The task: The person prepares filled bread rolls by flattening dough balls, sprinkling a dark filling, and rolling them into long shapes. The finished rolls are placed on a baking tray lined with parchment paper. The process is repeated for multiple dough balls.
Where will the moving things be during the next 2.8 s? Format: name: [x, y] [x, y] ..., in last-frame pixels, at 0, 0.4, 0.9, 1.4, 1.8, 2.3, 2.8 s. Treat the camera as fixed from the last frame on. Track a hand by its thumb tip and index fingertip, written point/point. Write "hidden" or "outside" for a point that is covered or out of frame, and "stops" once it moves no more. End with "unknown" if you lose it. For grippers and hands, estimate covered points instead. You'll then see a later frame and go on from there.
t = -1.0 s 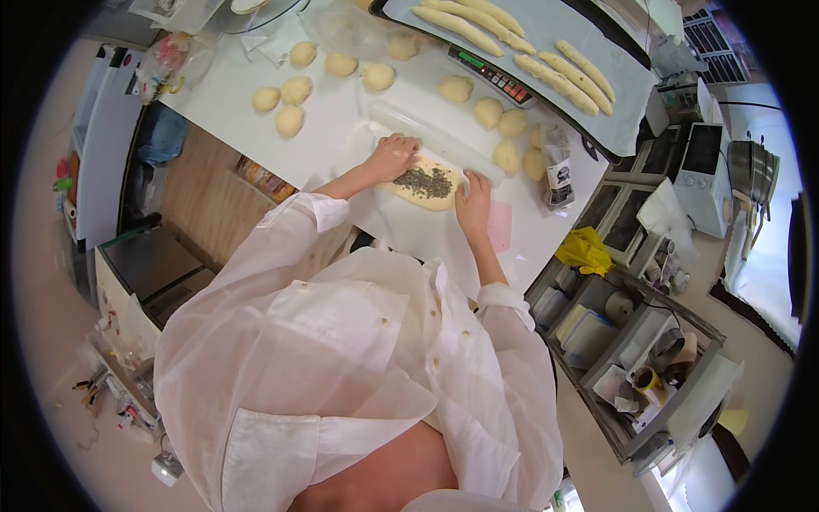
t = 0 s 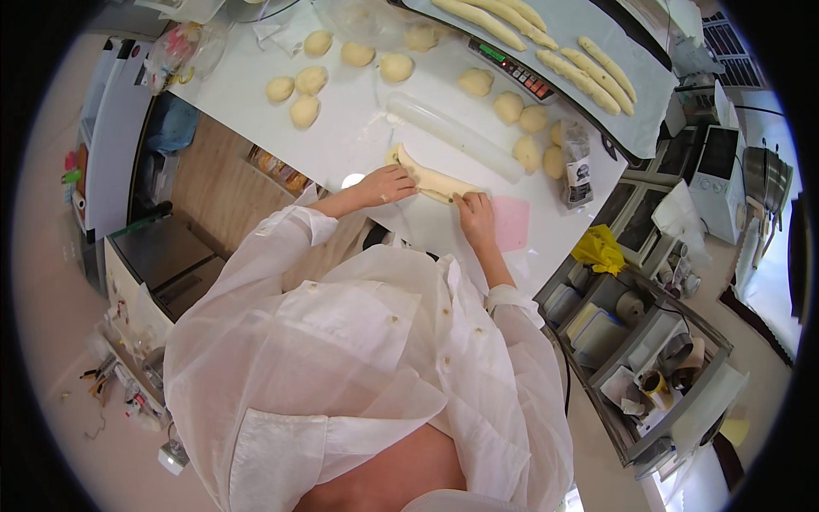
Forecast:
left hand: [403, 190]/[417, 188] [412, 197]/[417, 187] [432, 197]/[433, 193] [442, 178]/[445, 175] [455, 202]/[457, 194] [467, 192]/[464, 187] [434, 198]/[447, 176]
right hand: [462, 207]/[457, 194] [453, 204]/[456, 196] [451, 200]/[454, 196] [451, 191]/[460, 187] [474, 187]/[475, 180] [469, 200]/[473, 193] [450, 200]/[461, 181]

